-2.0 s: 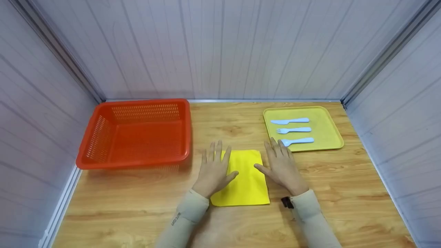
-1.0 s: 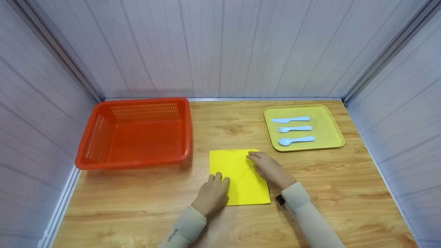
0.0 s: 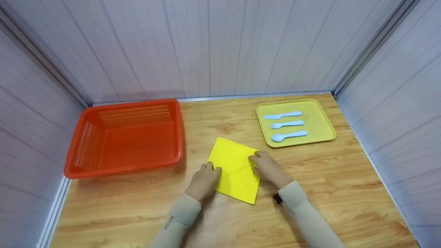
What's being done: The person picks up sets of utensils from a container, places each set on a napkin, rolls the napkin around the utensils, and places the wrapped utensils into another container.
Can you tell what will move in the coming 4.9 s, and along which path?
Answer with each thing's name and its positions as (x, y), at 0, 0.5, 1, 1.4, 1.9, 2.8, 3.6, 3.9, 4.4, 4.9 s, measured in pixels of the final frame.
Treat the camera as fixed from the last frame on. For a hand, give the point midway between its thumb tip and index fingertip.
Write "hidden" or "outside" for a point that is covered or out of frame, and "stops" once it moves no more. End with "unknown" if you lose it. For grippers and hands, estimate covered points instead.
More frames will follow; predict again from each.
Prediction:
yellow napkin: (234, 170) (235, 167) (234, 165) (236, 153) stops
white plastic spoon: (289, 136) (289, 136) (289, 136) (289, 136) (289, 136) (287, 136) (284, 135) (266, 131) (239, 136) (229, 145)
left hand: (212, 175) (211, 169) (211, 167) (211, 167) (230, 157) (271, 148) (266, 151) (253, 153) (222, 157) (218, 162)
right hand: (249, 162) (250, 164) (250, 163) (250, 163) (260, 151) (287, 134) (282, 134) (266, 131) (238, 139) (227, 146)

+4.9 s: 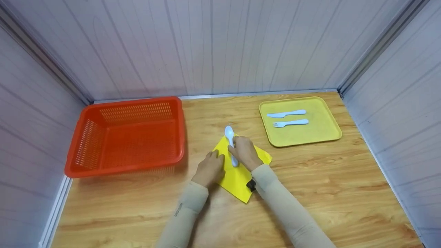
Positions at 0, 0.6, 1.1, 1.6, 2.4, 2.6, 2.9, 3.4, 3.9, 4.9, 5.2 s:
white plastic fork: (291, 123) (291, 123) (291, 123) (291, 123) (291, 123) (285, 121) (288, 121) (285, 120) (262, 124) (235, 141) (234, 142)
right hand: (229, 145) (226, 148) (224, 148) (236, 139) (278, 124) (283, 121) (287, 121) (285, 121) (263, 127) (233, 143) (232, 143)

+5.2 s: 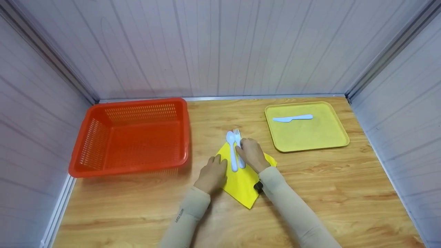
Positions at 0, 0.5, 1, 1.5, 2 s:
left hand: (222, 166) (222, 166) (223, 162) (260, 152) (279, 152)
right hand: (236, 147) (237, 148) (239, 147) (276, 124) (291, 116)

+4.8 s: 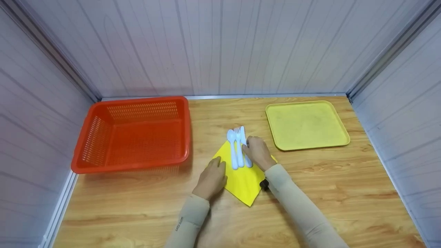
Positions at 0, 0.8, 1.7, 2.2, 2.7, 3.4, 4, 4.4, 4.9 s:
yellow napkin: (240, 172) (240, 172) (240, 172) (241, 172) (241, 171) (242, 169) (241, 162) (241, 157) (239, 157)
left hand: (222, 168) (221, 170) (218, 179) (219, 179) (221, 178) (219, 175) (220, 167) (219, 164) (214, 162)
right hand: (243, 145) (245, 151) (256, 178) (254, 175) (253, 171) (253, 175) (256, 163) (256, 159) (255, 156)

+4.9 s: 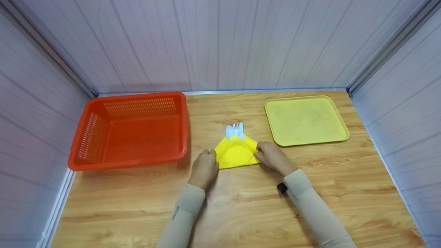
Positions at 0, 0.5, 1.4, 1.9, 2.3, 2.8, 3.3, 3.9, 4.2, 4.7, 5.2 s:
left hand: (212, 158) (229, 156) (239, 158) stops
right hand: (253, 152) (249, 149) (247, 151) (250, 146) (252, 148) (254, 150) (260, 154) (251, 150) (247, 149) (244, 150) (243, 151)

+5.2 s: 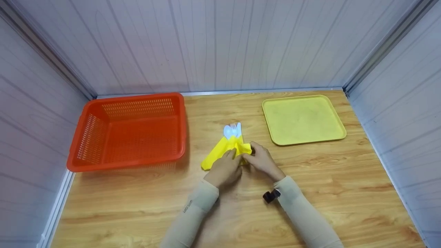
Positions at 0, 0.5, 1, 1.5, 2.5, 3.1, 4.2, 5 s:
left hand: (239, 159) (226, 167) (226, 166) (223, 169) (229, 171) (228, 169) (209, 159) (220, 157)
right hand: (241, 151) (238, 153) (238, 154) (236, 155) (234, 155) (227, 157) stops

